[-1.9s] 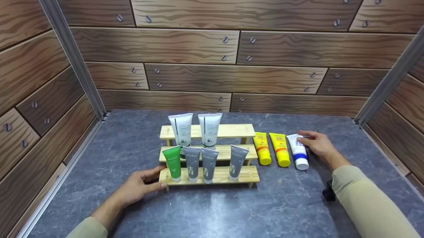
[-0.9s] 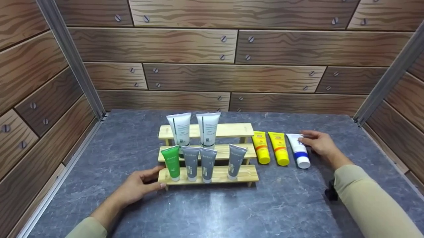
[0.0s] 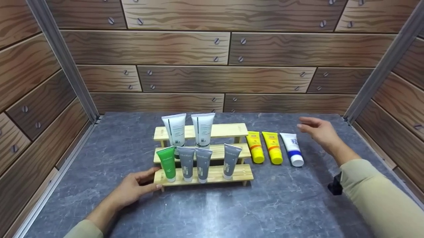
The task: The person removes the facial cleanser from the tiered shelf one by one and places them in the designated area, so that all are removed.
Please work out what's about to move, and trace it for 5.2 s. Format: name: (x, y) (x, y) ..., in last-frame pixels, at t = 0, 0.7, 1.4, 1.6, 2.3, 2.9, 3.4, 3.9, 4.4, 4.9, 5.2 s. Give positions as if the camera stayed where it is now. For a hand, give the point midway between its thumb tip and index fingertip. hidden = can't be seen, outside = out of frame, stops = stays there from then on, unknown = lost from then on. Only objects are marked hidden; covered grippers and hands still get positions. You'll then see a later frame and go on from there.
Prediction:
white tube with dark green cap: (203, 132) (203, 132) (203, 132) (203, 132) (202, 133) (202, 132) (207, 132) (218, 132) (236, 130) (258, 127) (273, 125)
right hand: (301, 125) (261, 114) (223, 121) (219, 123) (210, 131) (209, 130) (213, 126) (224, 122) (242, 120) (265, 114) (280, 111)

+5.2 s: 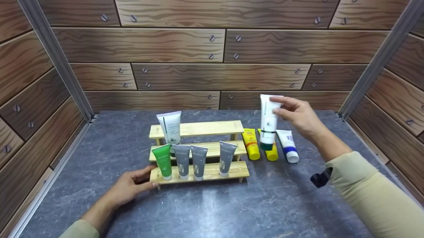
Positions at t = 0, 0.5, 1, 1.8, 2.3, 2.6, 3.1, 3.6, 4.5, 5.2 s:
white tube with dark green cap: (269, 122) (294, 123) (309, 129) (310, 137) (310, 141) (308, 142) (308, 144) (306, 145) stops
right hand: (275, 108) (300, 109) (312, 115) (310, 123) (310, 127) (310, 129) (309, 130) (308, 132) stops

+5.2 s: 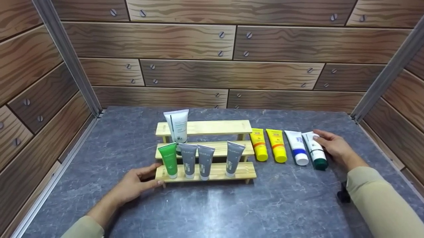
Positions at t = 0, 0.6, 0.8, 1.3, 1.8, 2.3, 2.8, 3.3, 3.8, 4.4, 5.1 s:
white tube with dark green cap: (178, 129) (178, 129) (178, 129) (178, 129) (178, 129) (178, 129) (178, 129) (178, 129) (178, 130) (178, 128) (195, 119)
right hand: (317, 136) (322, 136) (329, 134) (318, 110) (268, 94) (218, 99) (190, 117) (181, 128) (181, 131) (183, 128) (201, 111)

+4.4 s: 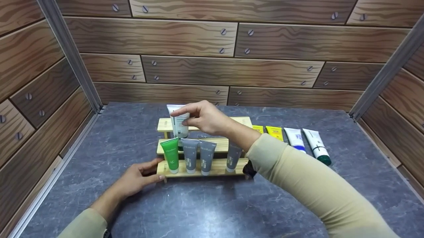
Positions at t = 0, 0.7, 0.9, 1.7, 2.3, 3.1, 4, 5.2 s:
white tube with dark green cap: (180, 124) (196, 115) (207, 108) (277, 93) (323, 108) (345, 129) (345, 147) (338, 149)
right hand: (185, 123) (202, 107) (214, 98) (287, 83) (330, 94) (348, 113) (344, 130) (336, 134)

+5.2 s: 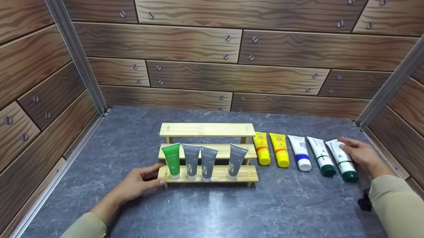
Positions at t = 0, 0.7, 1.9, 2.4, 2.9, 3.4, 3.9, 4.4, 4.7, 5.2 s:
right hand: (342, 143) (340, 143) (356, 144) (348, 133) (318, 129) (290, 139) (265, 150) (252, 156) (246, 159) (242, 163)

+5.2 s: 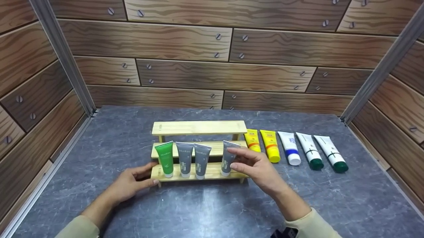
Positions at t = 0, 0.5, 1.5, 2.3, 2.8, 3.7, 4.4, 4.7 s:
gray tube with white cap: (229, 158) (231, 168) (262, 163) (268, 166) (267, 172) (266, 184) stops
right hand: (235, 159) (236, 157) (265, 151) (271, 154) (268, 160) (264, 171) stops

